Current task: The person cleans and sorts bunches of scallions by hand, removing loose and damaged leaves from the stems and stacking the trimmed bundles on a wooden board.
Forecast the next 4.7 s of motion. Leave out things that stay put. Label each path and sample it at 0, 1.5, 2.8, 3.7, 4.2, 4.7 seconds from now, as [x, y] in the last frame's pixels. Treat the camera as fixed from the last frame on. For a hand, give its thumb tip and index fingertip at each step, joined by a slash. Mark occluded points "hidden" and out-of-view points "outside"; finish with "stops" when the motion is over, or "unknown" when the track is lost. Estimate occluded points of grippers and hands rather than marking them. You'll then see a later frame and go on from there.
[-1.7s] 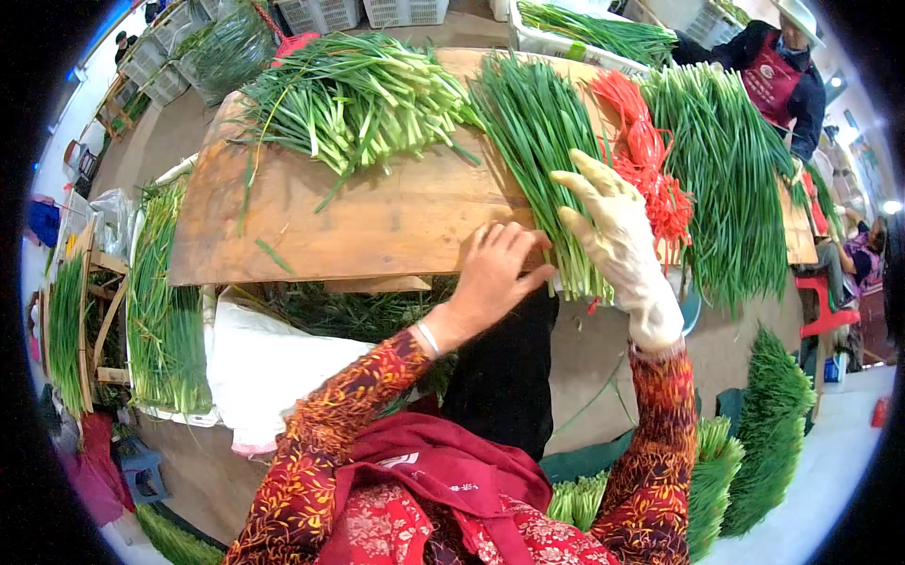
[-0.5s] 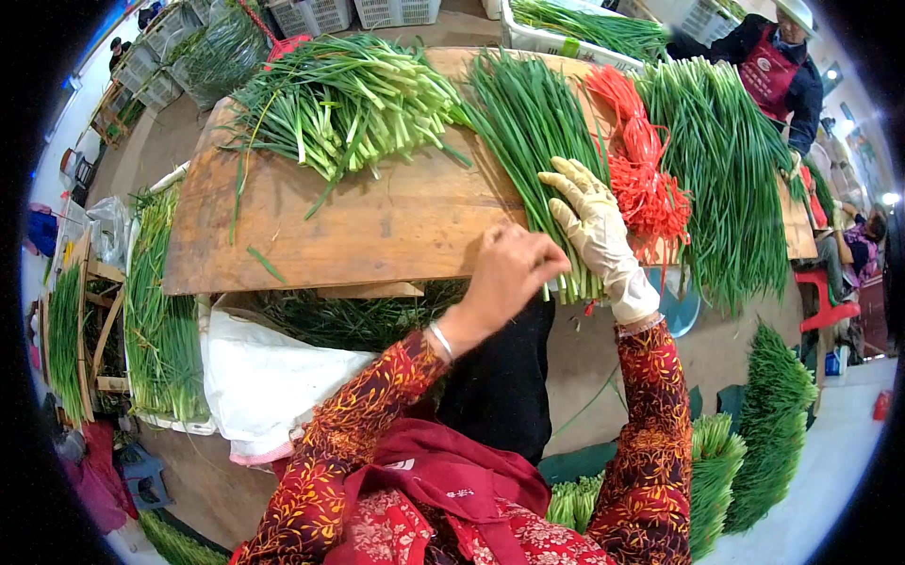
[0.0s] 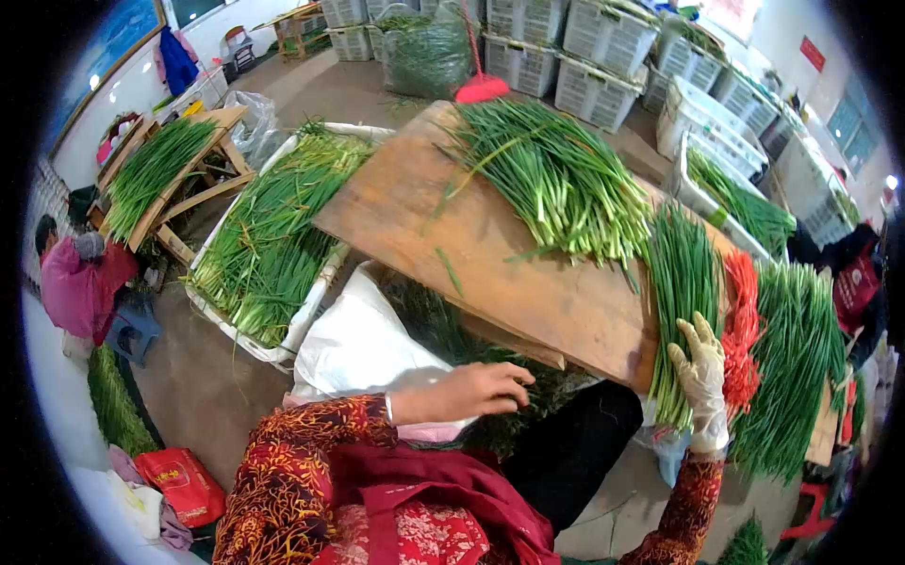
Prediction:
bunch of green scallions: hidden [407, 205] [353, 199] [413, 221] stops
left hand: [514, 412]/[525, 395] [446, 226]/[476, 227] [400, 207]/[418, 209] [460, 248]/[464, 252] stops
right hand: [676, 348]/[684, 322] [467, 260]/[469, 258] [536, 240]/[541, 240] [476, 259]/[485, 262] [472, 275]/[476, 276] [465, 276]/[468, 279]

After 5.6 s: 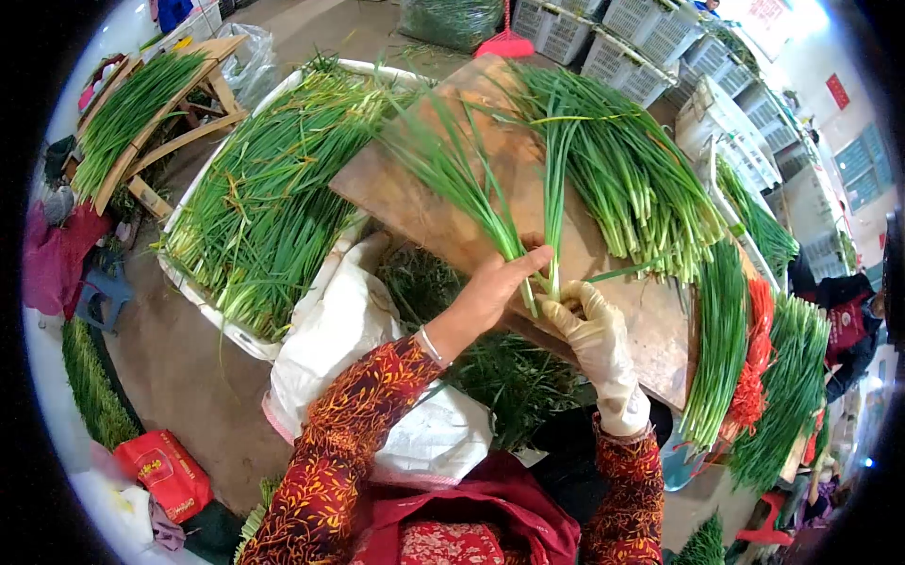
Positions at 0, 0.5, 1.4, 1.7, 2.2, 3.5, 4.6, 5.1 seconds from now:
bunch of green scallions: [484, 209] [472, 206] [463, 191] [339, 166] [488, 205] [496, 203] [388, 169] [487, 197]
left hand: [548, 249]/[554, 247] [530, 236]/[536, 231] [518, 217]/[532, 226] [415, 158]/[434, 164] [543, 243]/[546, 245] [540, 243]/[547, 240] [467, 185]/[470, 173] [540, 243]/[541, 239]
right hand: [552, 305]/[561, 301] [550, 279]/[546, 277] [612, 277]/[602, 267] [545, 377]/[546, 354] [578, 277]/[581, 274] [573, 272]/[579, 266] [575, 282]/[582, 272] [603, 258]/[606, 257]

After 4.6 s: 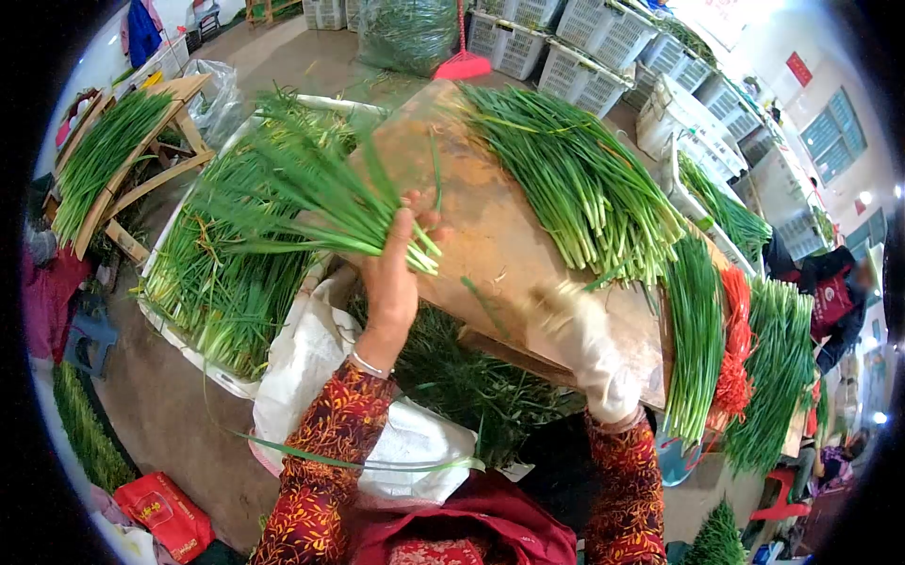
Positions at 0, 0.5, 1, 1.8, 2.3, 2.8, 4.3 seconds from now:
bunch of green scallions: [339, 209] [436, 226] [452, 233] [439, 229] [446, 231] [342, 226] [464, 233]
left hand: [413, 218]/[418, 205] [491, 266]/[493, 261] [508, 281]/[506, 277] [488, 270]/[500, 266] [485, 264]/[504, 269] [407, 220]/[425, 210] [507, 289]/[508, 288]
right hand: [531, 299]/[538, 289] [558, 273]/[562, 271] [522, 268]/[522, 264] [513, 255]/[511, 251] [525, 321]/[514, 305] [547, 322]/[545, 296] [502, 322]/[500, 303]

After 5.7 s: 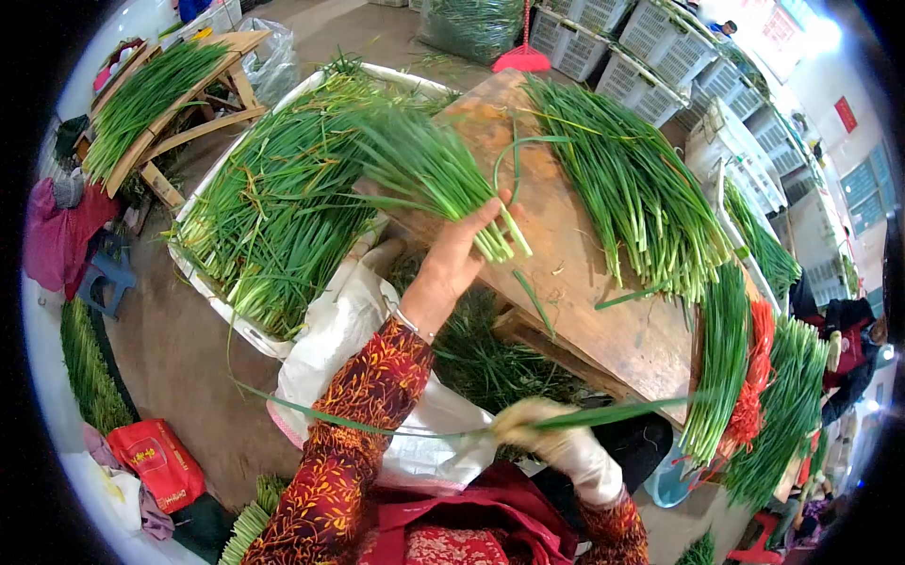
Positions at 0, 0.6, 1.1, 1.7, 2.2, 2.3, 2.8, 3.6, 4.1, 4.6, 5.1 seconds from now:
bunch of green scallions: [441, 181] [492, 197] [486, 202] [497, 188] [487, 199] [486, 202] [495, 204] [483, 197] [489, 207] [503, 204] [509, 194]
left hand: [500, 207]/[510, 200] [533, 245]/[542, 237] [543, 226]/[543, 187] [558, 211]/[565, 214] [544, 234]/[560, 231] [544, 235]/[559, 231] [554, 240]/[572, 238] [542, 234]/[548, 240] [551, 255]/[560, 253] [550, 249]/[563, 245] [551, 251]/[565, 253]
right hand: [508, 438]/[504, 423] [573, 220]/[564, 225] [502, 376]/[509, 336] [631, 278]/[641, 265] [576, 262]/[572, 254] [557, 269]/[551, 263] [562, 262]/[564, 253] [636, 235]/[649, 240] [560, 292]/[563, 299] [588, 266]/[577, 270] [580, 232]/[575, 231]

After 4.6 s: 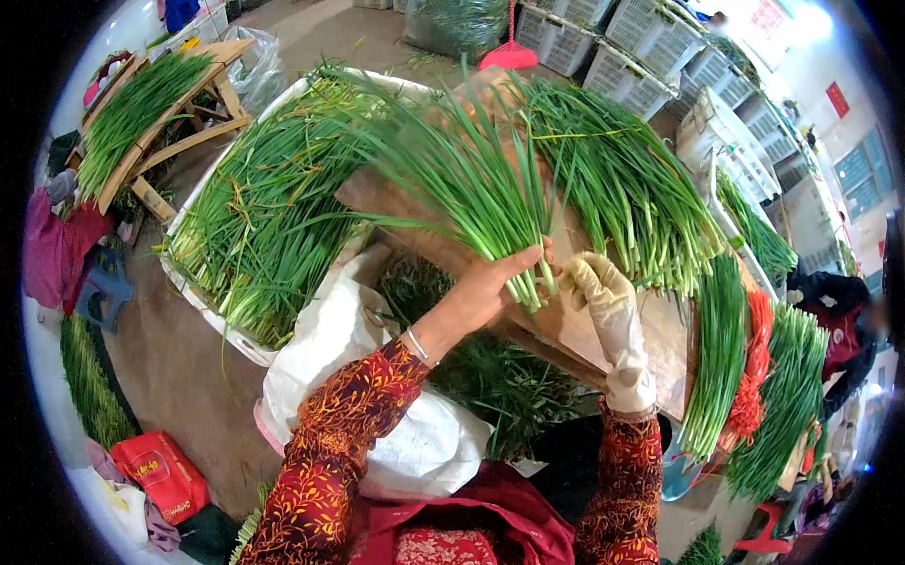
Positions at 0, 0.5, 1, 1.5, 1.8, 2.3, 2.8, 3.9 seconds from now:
bunch of green scallions: [484, 205] [489, 195] [390, 174] [468, 195] [492, 202] [482, 197] [435, 185] [480, 204]
left hand: [533, 249]/[548, 244] [534, 251]/[549, 252] [474, 196]/[482, 200] [521, 242]/[530, 244] [534, 256]/[541, 256] [524, 244]/[535, 242] [503, 220]/[512, 212] [540, 274]/[544, 260]
right hand: [573, 265]/[562, 269] [562, 231]/[558, 230] [537, 299]/[552, 302] [566, 261]/[553, 270] [555, 271]/[538, 280] [549, 277]/[552, 275] [630, 238]/[648, 239] [559, 250]/[560, 242]

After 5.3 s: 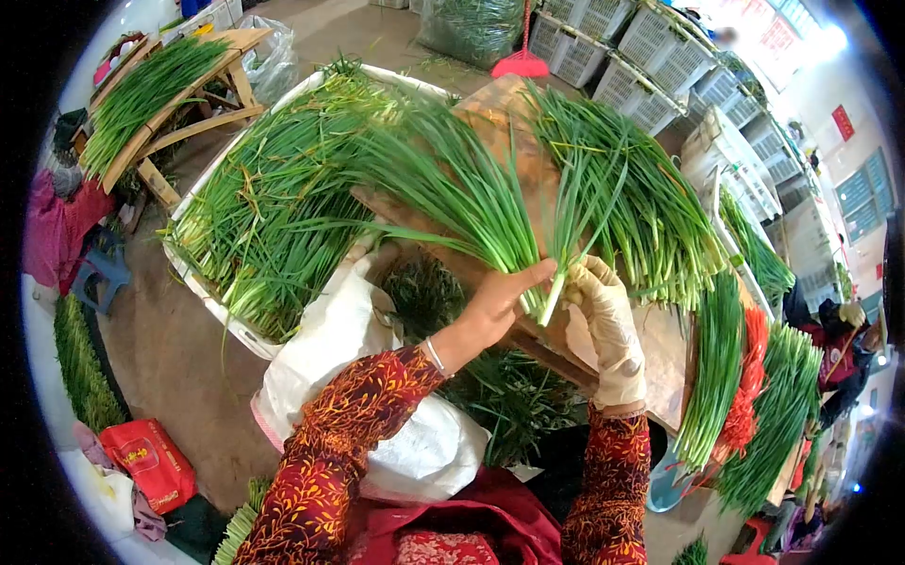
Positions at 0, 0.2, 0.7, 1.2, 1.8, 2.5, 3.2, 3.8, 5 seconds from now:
bunch of green scallions: [478, 209] [484, 211] [454, 198] [486, 193] [472, 197] [470, 192] [508, 207] [404, 169] [467, 179]
left hand: [549, 266]/[552, 260] [550, 269]/[555, 263] [523, 242]/[523, 247] [540, 259]/[544, 255] [527, 238]/[534, 244] [535, 251]/[535, 247] [548, 270]/[554, 264] [491, 200]/[497, 188] [524, 229]/[528, 222]
right hand: [578, 268]/[571, 263] [575, 278]/[573, 270] [548, 448]/[534, 438] [560, 254]/[562, 244] [595, 324]/[602, 327] [570, 302]/[584, 285] [565, 277]/[566, 271] [616, 284]/[624, 283] [625, 255]/[626, 265]

